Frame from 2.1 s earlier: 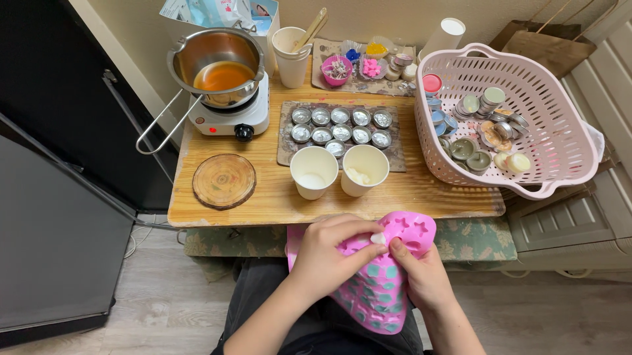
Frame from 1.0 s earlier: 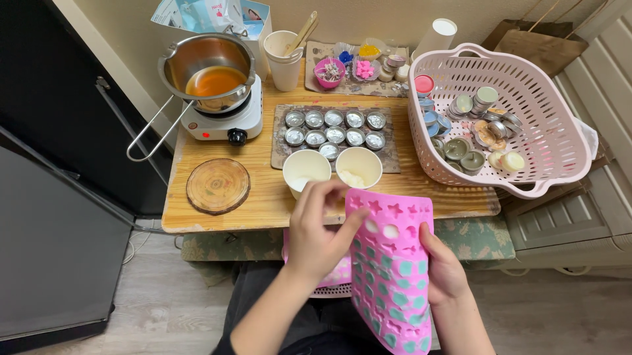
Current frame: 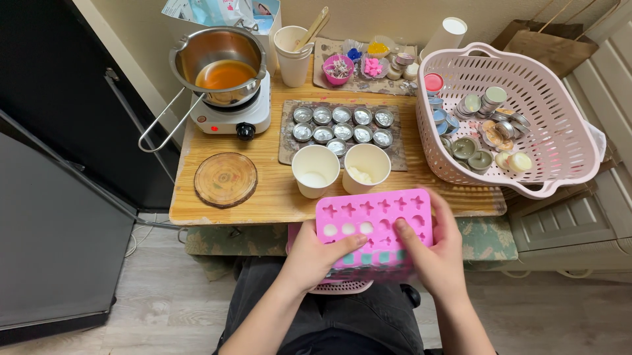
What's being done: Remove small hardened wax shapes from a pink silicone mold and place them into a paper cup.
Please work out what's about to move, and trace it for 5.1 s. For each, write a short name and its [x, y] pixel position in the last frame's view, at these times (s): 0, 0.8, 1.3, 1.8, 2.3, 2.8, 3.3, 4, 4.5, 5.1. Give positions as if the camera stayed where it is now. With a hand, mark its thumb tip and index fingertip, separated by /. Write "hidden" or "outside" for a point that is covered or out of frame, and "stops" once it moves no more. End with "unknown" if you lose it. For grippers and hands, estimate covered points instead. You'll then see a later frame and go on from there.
pink silicone mold with teal wax shapes: [373, 239] [344, 252] [338, 257] [339, 248] [344, 240] [349, 231] [344, 231] [339, 225] [339, 229] [341, 230]
white wax piece: [366, 228] [362, 232] [357, 228] [355, 225] [365, 203] hidden hidden hidden hidden hidden
white wax piece: [348, 229] [345, 233] [340, 231] [337, 228] [337, 224] [330, 218] [343, 211] [348, 199] stops
white wax piece: [330, 230] [327, 235] [322, 233] [320, 230] [320, 227] [313, 218] [324, 208] [330, 194] [330, 195] [332, 202]
left hand: [363, 239]/[361, 222] [353, 244]/[355, 236] [349, 238]/[352, 231] [347, 235]/[348, 228] [348, 235]/[350, 224] [340, 231]/[342, 220] [333, 226]/[342, 221] [336, 208]/[345, 200] stops
right hand: [401, 221]/[416, 192] [362, 247]/[362, 222] [357, 242]/[359, 218] [356, 232]/[357, 215] [373, 209]/[374, 198] [372, 165]/[376, 158] [358, 202]/[368, 177] [347, 214]/[354, 186] [347, 215]/[351, 192] [346, 207]/[349, 193]

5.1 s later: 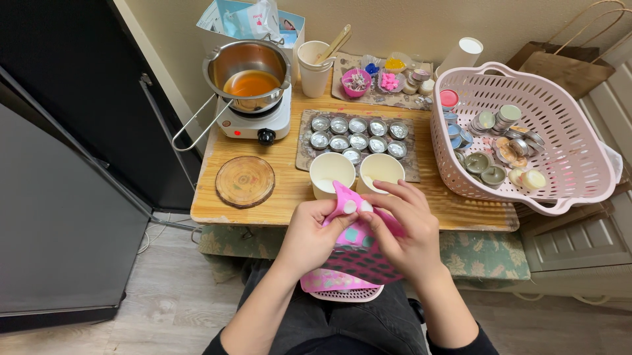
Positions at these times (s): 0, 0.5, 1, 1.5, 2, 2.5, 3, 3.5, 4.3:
pink silicone mold with teal wax shapes: [357, 235] [355, 234] [361, 215] [362, 218] [367, 228] [367, 222] [367, 226] [354, 216] [354, 240]
white wax piece: [366, 207] [361, 205] [387, 166] hidden hidden hidden hidden hidden hidden
white wax piece: [350, 207] [346, 206] [336, 200] [334, 203] [334, 209] [332, 206] [333, 209] [330, 201] [352, 213]
left hand: [355, 215]/[363, 208] [348, 215]/[357, 209] [343, 211]/[348, 208] [340, 214]/[346, 210] [343, 220]/[348, 214] [340, 218]/[345, 211] [342, 220]/[347, 213] [339, 214]/[342, 198] [347, 224]/[356, 218]
right hand: [364, 212]/[367, 199] [355, 212]/[363, 195] [385, 170]/[389, 161] outside/[564, 211] unknown

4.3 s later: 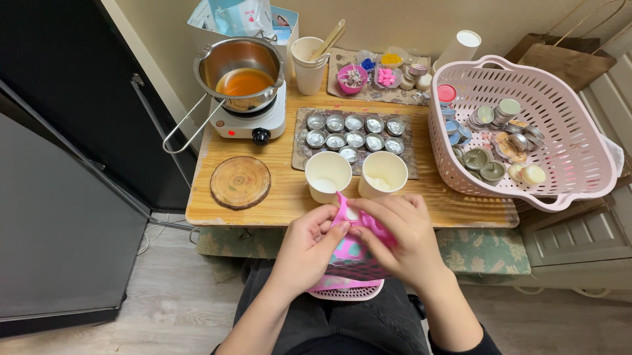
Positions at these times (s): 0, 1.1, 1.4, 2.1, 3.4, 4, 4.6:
pink silicone mold with teal wax shapes: [354, 242] [358, 248] [356, 243] [354, 244] [368, 267] [359, 258] [329, 282]
white wax piece: [352, 214] [380, 169] hidden hidden hidden hidden hidden
teal wax piece: hidden hidden hidden hidden [349, 236] [337, 249] [342, 253]
left hand: [347, 225]/[356, 218] [343, 224]/[351, 216] [339, 221]/[346, 215] [332, 223]/[339, 218] [353, 227]/[362, 224] [336, 261]/[342, 258] [337, 263]/[336, 260]
right hand: [355, 231]/[357, 203] [381, 170]/[383, 165] [382, 169]/[387, 161] [369, 192]/[414, 147] [397, 267]/[380, 251] [405, 257]/[416, 234] [341, 266]/[345, 243]

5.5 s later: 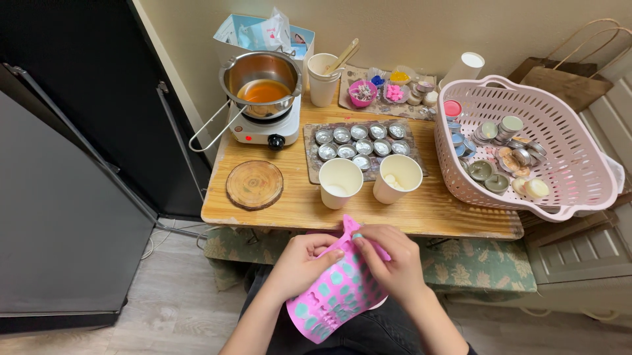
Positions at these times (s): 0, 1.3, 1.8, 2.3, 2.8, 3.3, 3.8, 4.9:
pink silicone mold with teal wax shapes: [338, 286] [336, 271] [344, 274] [344, 270] [334, 279] [329, 274] [326, 269] [398, 276]
teal wax piece: hidden [350, 248] [362, 239] [357, 242] [348, 243] [342, 228] hidden [343, 188]
left hand: [343, 254]/[349, 251] [332, 244]/[343, 236] [344, 235]/[359, 224] [348, 248]/[356, 239] [335, 244]/[343, 248] [321, 238]/[330, 236] [309, 232]/[320, 232] [368, 253]/[364, 242]
right hand: [360, 240]/[360, 233] [394, 255]/[400, 218] [368, 268]/[375, 223] [356, 261]/[366, 230] [343, 253]/[348, 232] [341, 235]/[344, 222] [342, 186]/[348, 170] [405, 267]/[397, 270]

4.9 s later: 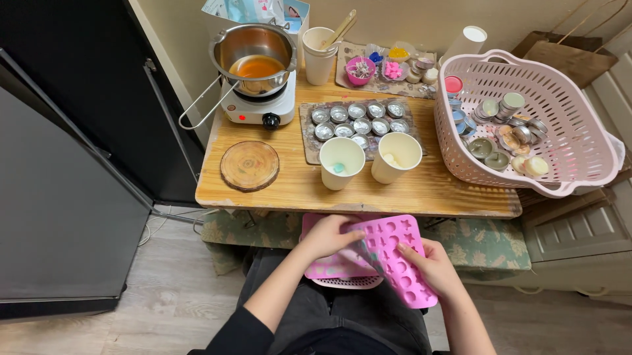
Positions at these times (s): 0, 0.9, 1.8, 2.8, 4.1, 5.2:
pink silicone mold with teal wax shapes: [393, 256] [365, 261] [379, 269] [395, 268] [381, 268] [350, 248]
left hand: [363, 234]/[359, 223] [363, 258]/[380, 267] [344, 263]/[349, 256] [405, 286]/[407, 245] [345, 235]/[351, 233] [317, 222]/[301, 193]
right hand: [400, 248]/[392, 250] [380, 250]/[373, 256] [412, 243]/[382, 234] [435, 253]/[405, 235] [412, 250]/[391, 244] [393, 238]/[375, 230]

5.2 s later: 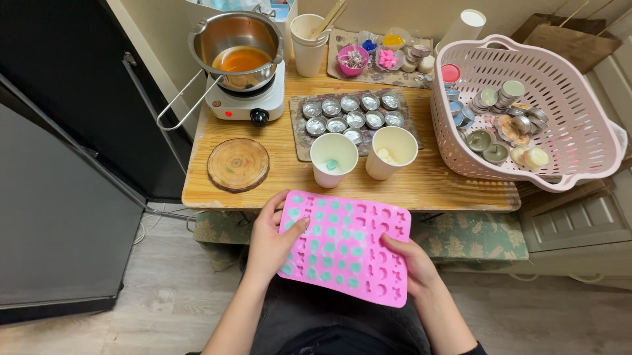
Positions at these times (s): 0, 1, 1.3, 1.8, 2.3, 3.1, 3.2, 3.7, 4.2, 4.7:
pink silicone mold with teal wax shapes: [344, 247] [356, 224] [359, 222] [360, 223] [360, 224] [358, 223] [358, 224] [359, 221] [358, 222] [362, 219]
teal wax piece: [359, 237] [368, 209] [369, 207] [369, 205] [368, 201] [328, 155] hidden hidden hidden hidden
teal wax piece: [357, 251] [371, 224] [372, 221] [373, 221] [373, 220] [373, 219] [373, 219] [374, 218] [374, 215] [336, 154]
left hand: [308, 221]/[292, 191] [313, 213]/[295, 186] [321, 216]/[296, 184] [374, 217]/[370, 199] [371, 206]/[367, 198] [335, 155]/[331, 143] [342, 163]/[338, 149] [374, 231]/[372, 209] [375, 225]/[372, 211] [340, 165]/[338, 150]
right hand: [387, 235]/[370, 226] [420, 245]/[380, 213] [385, 231]/[375, 217] [385, 229]/[374, 216] [384, 227]/[371, 215] [385, 228]/[374, 216] stops

